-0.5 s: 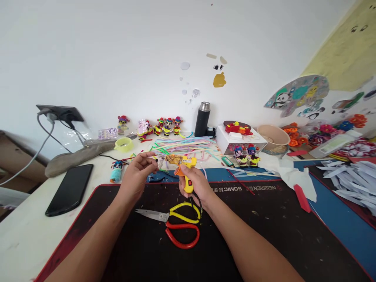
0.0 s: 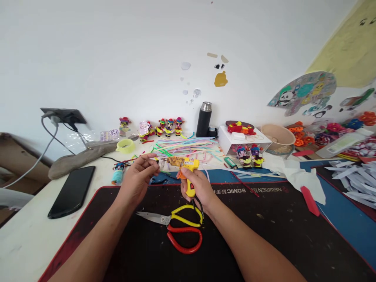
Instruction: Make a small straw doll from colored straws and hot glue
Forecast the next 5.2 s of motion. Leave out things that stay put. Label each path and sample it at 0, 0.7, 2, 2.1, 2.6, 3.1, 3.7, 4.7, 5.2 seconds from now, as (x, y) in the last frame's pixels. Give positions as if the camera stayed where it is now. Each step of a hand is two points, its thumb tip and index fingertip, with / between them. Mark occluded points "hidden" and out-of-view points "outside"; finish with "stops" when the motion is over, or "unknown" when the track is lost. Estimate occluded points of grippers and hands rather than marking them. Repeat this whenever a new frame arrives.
yellow hot glue gun: (189, 171) (188, 171) (188, 171) (188, 171) (187, 171) (187, 171) (187, 171) (218, 176) (225, 182)
right hand: (182, 167)/(185, 186) (179, 168)/(182, 190) (179, 169)/(183, 192) (179, 168)/(183, 192) (178, 170)/(180, 187) (177, 170)/(176, 184) (178, 169)/(177, 182) (215, 170)/(212, 188) (229, 172)/(221, 182)

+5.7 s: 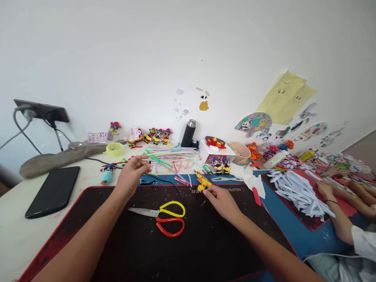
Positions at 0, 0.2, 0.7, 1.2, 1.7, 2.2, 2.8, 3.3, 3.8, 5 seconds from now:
small black straw piece: (150, 162) (149, 162) (150, 163) (152, 164) (149, 162) (153, 165) (162, 169) stops
tiny dark straw piece: hidden hidden hidden hidden (147, 187) (159, 172) (167, 170) stops
left hand: (154, 164)/(149, 158) (153, 164)/(149, 158) (153, 165)/(149, 158) (154, 166)/(151, 159) (151, 165)/(148, 156) (156, 166)/(152, 159) (165, 171)/(160, 164) stops
right hand: (203, 190)/(205, 197) (186, 192)/(188, 195) (152, 189)/(154, 187) (152, 187)/(154, 185) (147, 188)/(148, 188) (159, 170)/(161, 173) (167, 168)/(168, 171) (167, 168)/(168, 172) stops

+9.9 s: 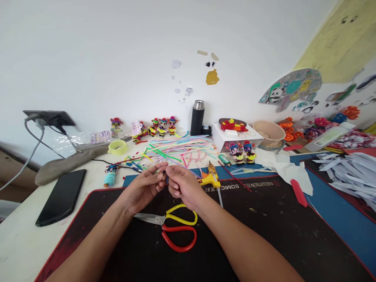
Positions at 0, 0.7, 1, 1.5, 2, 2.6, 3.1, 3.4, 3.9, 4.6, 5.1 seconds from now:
left hand: (165, 177)/(167, 164) (165, 177)/(168, 164) (165, 177)/(168, 165) (165, 177)/(167, 165) (166, 174)/(164, 161) (168, 173)/(164, 163) (169, 174)/(165, 164) (168, 173)/(165, 166) (166, 170)/(165, 170) (163, 168)/(160, 168) (160, 164)/(162, 165)

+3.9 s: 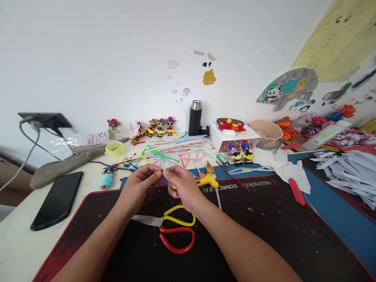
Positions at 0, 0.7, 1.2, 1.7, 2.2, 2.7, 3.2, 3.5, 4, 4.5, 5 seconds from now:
small black straw piece: (162, 172) (160, 172) (160, 170) (161, 169) (161, 169) (160, 171) (156, 168) (157, 168) (161, 173) (162, 173) (135, 157)
tiny dark straw piece: hidden hidden (160, 171) (161, 169) (161, 169) (161, 171) (157, 168) (157, 168) (162, 172) (162, 173) (136, 157)
left hand: (163, 171)/(162, 171) (160, 169)/(157, 169) (157, 165)/(159, 166) (157, 166)/(154, 173) (162, 171)/(161, 169) (161, 172)/(160, 172) (159, 169)/(158, 170) (159, 170)/(158, 173) (164, 173)/(162, 179) (165, 176)/(163, 179) (139, 160)/(136, 166)

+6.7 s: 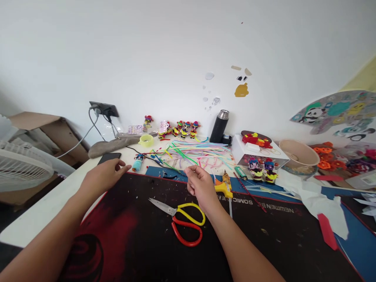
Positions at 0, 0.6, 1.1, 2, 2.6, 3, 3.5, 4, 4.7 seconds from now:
yellow hot glue gun: (225, 187) (225, 187) (225, 187) (225, 187) (226, 189) (224, 186) (217, 164) (204, 161) (207, 169)
small doll with light blue body: (137, 163) (139, 162) (134, 147) (215, 173) (223, 184) (217, 179) (181, 145) (177, 149) (178, 152)
left hand: (131, 165)/(124, 168) (141, 164)/(133, 171) (135, 150)/(136, 154) (216, 174)/(207, 180) (226, 187)/(214, 189) (216, 179)/(210, 185) (181, 152)/(178, 153) (179, 155)/(177, 156) (181, 159)/(177, 157)
right hand: (185, 167)/(187, 173) (183, 168)/(185, 174) (181, 168)/(183, 174) (213, 188)/(208, 194) (219, 185)/(215, 200) (220, 184)/(214, 193) (214, 168)/(205, 171) (196, 169)/(193, 170) (206, 166)/(193, 170)

